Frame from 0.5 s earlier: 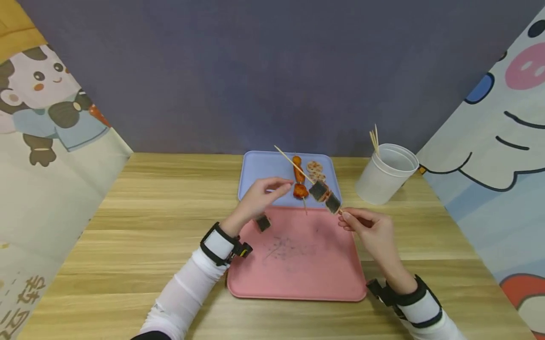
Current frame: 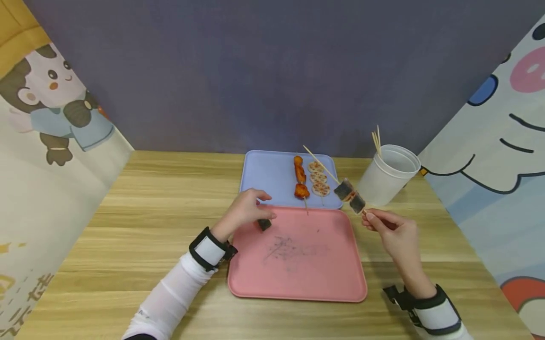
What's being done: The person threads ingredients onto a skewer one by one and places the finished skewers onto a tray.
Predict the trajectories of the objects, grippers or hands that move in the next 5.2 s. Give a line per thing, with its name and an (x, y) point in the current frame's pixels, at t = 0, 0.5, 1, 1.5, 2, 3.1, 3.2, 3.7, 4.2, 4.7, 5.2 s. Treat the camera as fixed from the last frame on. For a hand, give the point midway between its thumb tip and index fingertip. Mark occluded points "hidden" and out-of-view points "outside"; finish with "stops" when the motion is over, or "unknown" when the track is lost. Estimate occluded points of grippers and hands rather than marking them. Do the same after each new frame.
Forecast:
wooden skewer with dark food cubes: (340, 186) (351, 183) (350, 183) (345, 184) (336, 184) (314, 173) (313, 171) (307, 176) (304, 181) stops
dark seaweed-wrapped food cube: (264, 224) (267, 220) (268, 222) (267, 222) (267, 220) (257, 171) (256, 165) (248, 149) (242, 148) (247, 151) (246, 151)
left hand: (276, 208) (268, 226) (265, 226) (265, 225) (266, 223) (259, 171) (257, 164) (248, 147) (244, 145) (248, 147) (249, 148)
right hand: (372, 213) (382, 211) (381, 210) (377, 210) (369, 209) (351, 197) (350, 196) (350, 199) (347, 204) stops

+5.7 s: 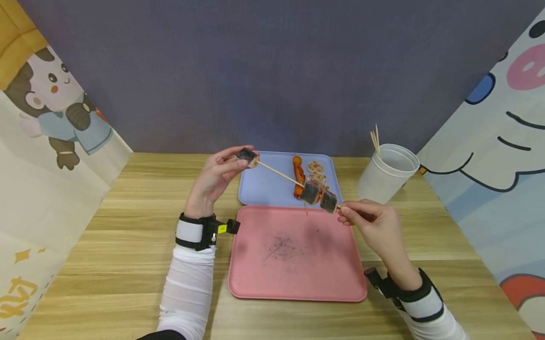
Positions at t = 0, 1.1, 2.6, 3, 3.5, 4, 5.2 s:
wooden skewer with dark food cubes: (298, 183) (297, 185) (298, 185) (297, 186) (295, 189) (289, 177) (282, 180)
dark seaweed-wrapped food cube: (247, 157) (258, 161) (290, 177) (290, 177) (289, 174) (285, 164) (279, 169)
left hand: (249, 153) (259, 150) (291, 167) (291, 167) (281, 166) (230, 172) (172, 195)
right hand: (343, 208) (337, 213) (329, 214) (325, 217) (311, 222) (298, 201) (288, 197)

